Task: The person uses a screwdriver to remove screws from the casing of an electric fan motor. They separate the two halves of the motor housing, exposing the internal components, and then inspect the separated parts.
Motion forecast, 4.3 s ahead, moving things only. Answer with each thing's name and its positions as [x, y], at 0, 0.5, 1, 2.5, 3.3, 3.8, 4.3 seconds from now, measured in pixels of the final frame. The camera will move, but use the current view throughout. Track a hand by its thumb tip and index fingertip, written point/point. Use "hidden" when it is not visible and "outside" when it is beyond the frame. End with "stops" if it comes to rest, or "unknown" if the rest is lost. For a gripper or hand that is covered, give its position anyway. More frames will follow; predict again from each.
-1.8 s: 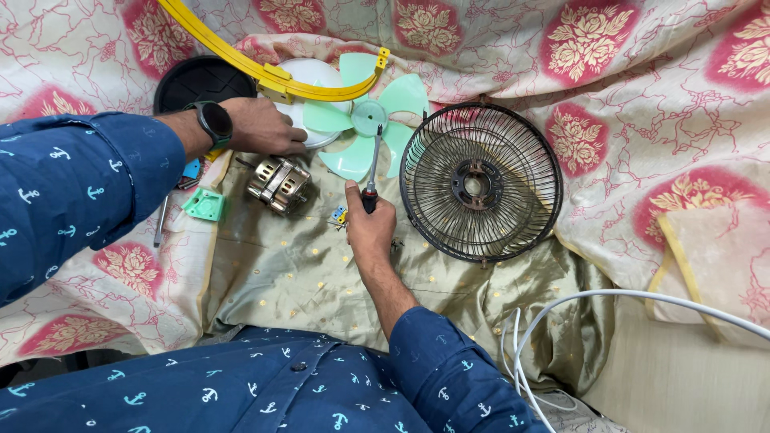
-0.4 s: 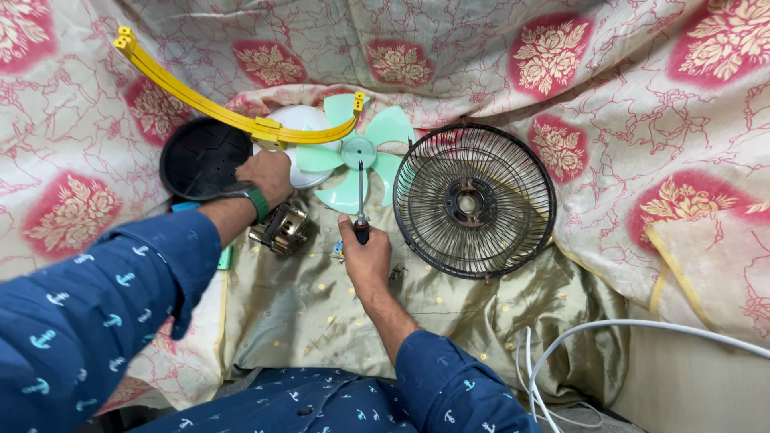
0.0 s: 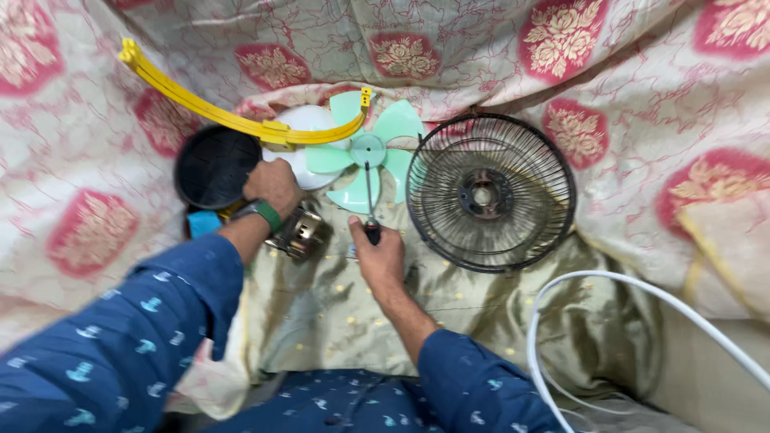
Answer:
screwdriver with red and black handle: [372, 220] [367, 215] [366, 216] [378, 233] [349, 248] [355, 252] [355, 248]
metal fan motor: [301, 233] [301, 233] [313, 223] [292, 221] [297, 233] stops
left hand: [299, 190]/[286, 180] [302, 178]/[287, 174] [344, 218]/[329, 215] [313, 246]/[265, 220] [313, 249]/[283, 205] [311, 248]/[293, 211] [309, 248]/[292, 210]
right hand: [352, 219]/[359, 248] [349, 216]/[356, 246] [343, 217]/[345, 235] [370, 250]/[375, 248] [351, 252]/[346, 260] [358, 259]/[357, 268] [355, 262]/[356, 254]

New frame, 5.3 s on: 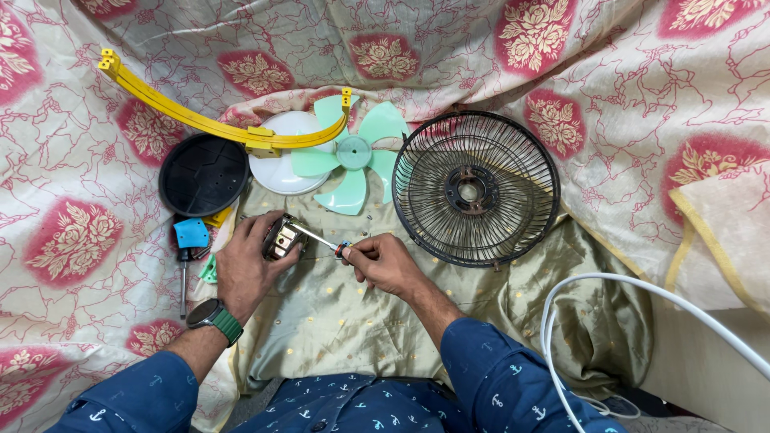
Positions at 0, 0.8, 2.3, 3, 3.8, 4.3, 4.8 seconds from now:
right hand: [345, 252]/[345, 265] [346, 257]/[352, 242] [352, 244]/[351, 234] [357, 239]/[353, 236] [359, 243]/[353, 257] [358, 243]/[357, 258] [358, 233]/[348, 242]

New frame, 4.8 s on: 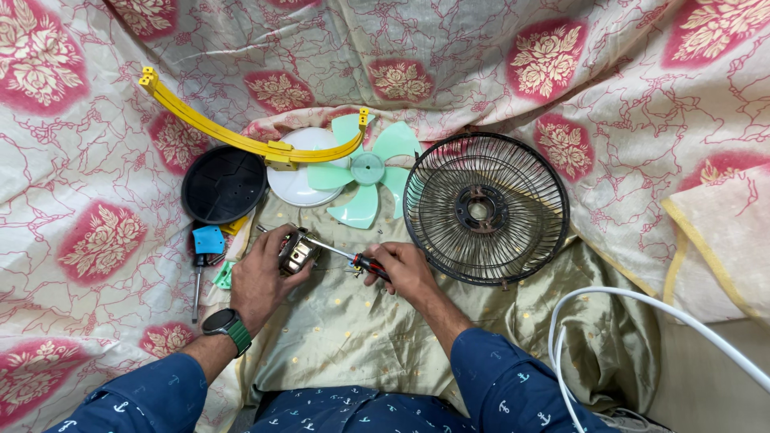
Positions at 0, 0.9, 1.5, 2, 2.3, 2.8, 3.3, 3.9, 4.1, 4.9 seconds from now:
left hand: [309, 263]/[290, 230] [308, 264]/[291, 226] [309, 267]/[291, 225] [309, 265]/[292, 228] [310, 265]/[289, 219] [310, 267]/[295, 224] [312, 264]/[295, 226] [313, 266]/[278, 224] [314, 266]/[288, 229] [295, 229]/[292, 225]
right hand: [371, 246]/[361, 255] [364, 268]/[363, 248] [360, 271]/[362, 243] [359, 269]/[362, 240] [362, 267]/[362, 249] [359, 268]/[361, 243] [368, 266]/[368, 246] [369, 272]/[373, 242] [369, 275]/[370, 248] [373, 265]/[371, 253]

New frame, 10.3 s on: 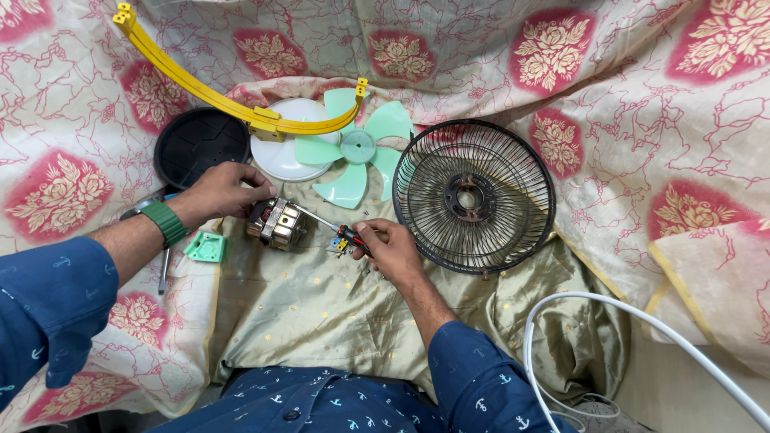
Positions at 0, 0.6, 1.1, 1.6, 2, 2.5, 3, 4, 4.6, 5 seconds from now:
screwdriver with red and black handle: [342, 230] [342, 225] [342, 233] [341, 219] [313, 208] [300, 205] [301, 201] [300, 206] [302, 211] [305, 211]
left hand: [274, 190]/[267, 194] [268, 192]/[261, 190] [269, 193]/[261, 194] [271, 196]/[264, 191] [271, 195]/[266, 192] [276, 201]/[271, 195] [277, 202]/[275, 196] [281, 205]/[276, 197] [273, 210]/[276, 203] [271, 210]/[276, 202]
right hand: [360, 227]/[354, 229] [350, 237]/[355, 221] [346, 248]/[355, 236] [327, 232]/[339, 231] [296, 221]/[306, 216] [291, 221]/[305, 224] [289, 215]/[307, 225] [295, 218]/[310, 222] [298, 225]/[312, 226] [301, 226]/[312, 224]

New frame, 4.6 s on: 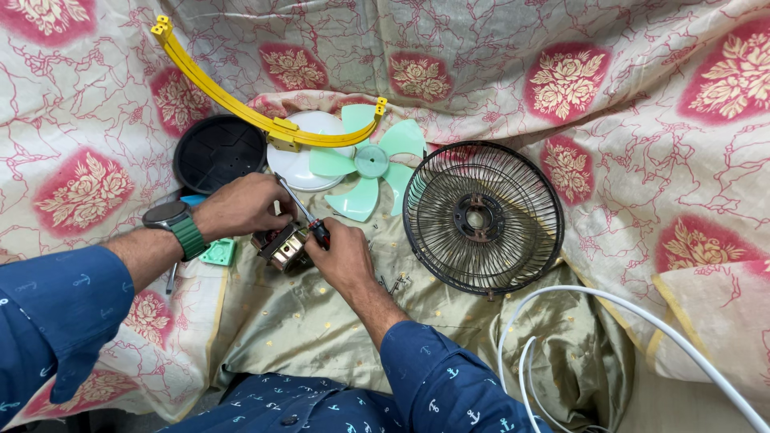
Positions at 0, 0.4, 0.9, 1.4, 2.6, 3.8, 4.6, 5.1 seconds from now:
screwdriver with red and black handle: [314, 224] [317, 223] [322, 219] [333, 217] [339, 230] [344, 233] [343, 230] [345, 222]
metal fan motor: [283, 245] [282, 247] [283, 246] [298, 242] [292, 243] stops
left hand: [285, 221]/[289, 214] [284, 221]/[289, 214] [287, 213]/[282, 210] [308, 232]/[304, 227] [315, 248]/[311, 221] [305, 261]/[289, 214] [302, 260]/[287, 216] [306, 265]/[288, 215]
right hand: [309, 237]/[322, 239] [312, 238]/[323, 237] [314, 239]/[322, 245] [316, 241]/[321, 241] [326, 247]/[326, 249] [338, 248]/[343, 255] [324, 236]/[324, 251] [336, 207]/[309, 222]

